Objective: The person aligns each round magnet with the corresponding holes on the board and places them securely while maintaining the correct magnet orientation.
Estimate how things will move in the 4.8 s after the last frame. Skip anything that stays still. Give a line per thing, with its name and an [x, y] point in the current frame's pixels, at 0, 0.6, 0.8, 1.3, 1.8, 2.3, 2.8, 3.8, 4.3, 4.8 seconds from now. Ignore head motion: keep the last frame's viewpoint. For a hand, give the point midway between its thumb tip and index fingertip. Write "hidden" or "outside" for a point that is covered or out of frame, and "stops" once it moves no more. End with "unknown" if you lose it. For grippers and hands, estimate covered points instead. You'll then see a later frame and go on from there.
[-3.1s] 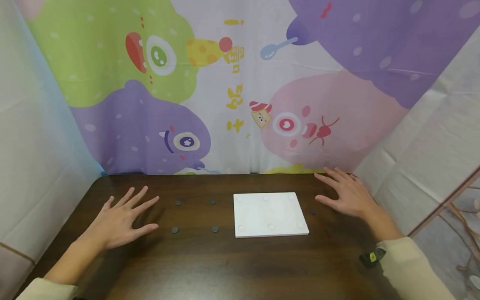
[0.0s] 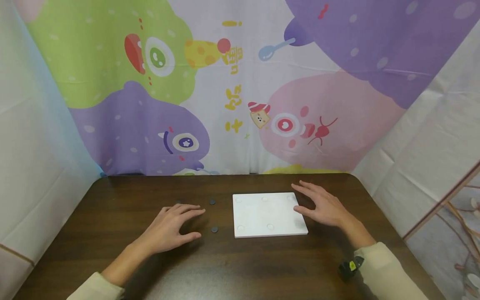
left hand: [202, 219] [209, 221] [211, 222] [213, 222] [216, 222] [217, 223] [217, 223] [217, 225] stops
right hand: [288, 194] [285, 200] [284, 202] [284, 205] [283, 207] [282, 208] stops

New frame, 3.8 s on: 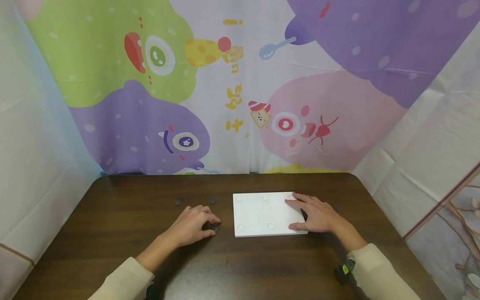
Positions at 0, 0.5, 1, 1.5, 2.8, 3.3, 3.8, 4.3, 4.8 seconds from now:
round black magnet: [215, 228] [215, 228] [215, 228] [215, 228] [216, 229] [215, 224] [221, 223] [227, 222] [234, 220]
left hand: [217, 224] [218, 224] [217, 227] [217, 227] [214, 226] [215, 222] [220, 221] [227, 221] [233, 219]

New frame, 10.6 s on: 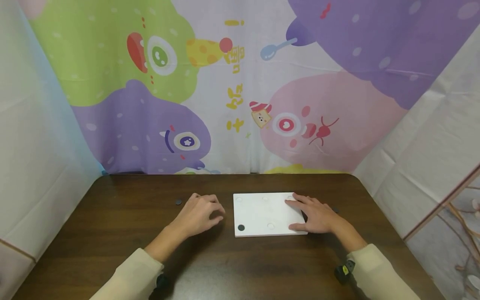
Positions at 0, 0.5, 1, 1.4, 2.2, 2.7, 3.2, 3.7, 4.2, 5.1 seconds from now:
left hand: [222, 213] [215, 208] [212, 202] stops

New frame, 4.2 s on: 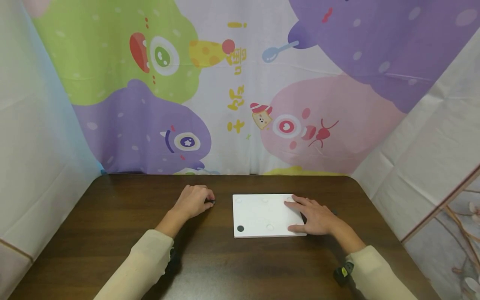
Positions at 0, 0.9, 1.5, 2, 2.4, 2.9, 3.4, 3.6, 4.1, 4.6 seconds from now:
round black magnet: [212, 202] [212, 202] [212, 197] [216, 196] [221, 195] [226, 196] [231, 195] [232, 196] [237, 197] [239, 197]
left hand: [212, 200] [212, 200] [211, 196] [216, 193] [220, 194] [225, 194] [229, 194] [230, 195] [236, 196] [238, 196]

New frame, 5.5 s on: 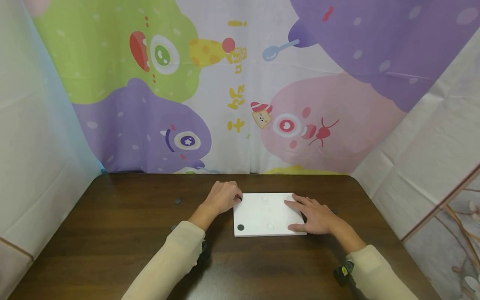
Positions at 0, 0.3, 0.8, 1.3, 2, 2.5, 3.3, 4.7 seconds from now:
left hand: [238, 197] [238, 197] [238, 197] [238, 197] [233, 194] [227, 195] [219, 196] [195, 197]

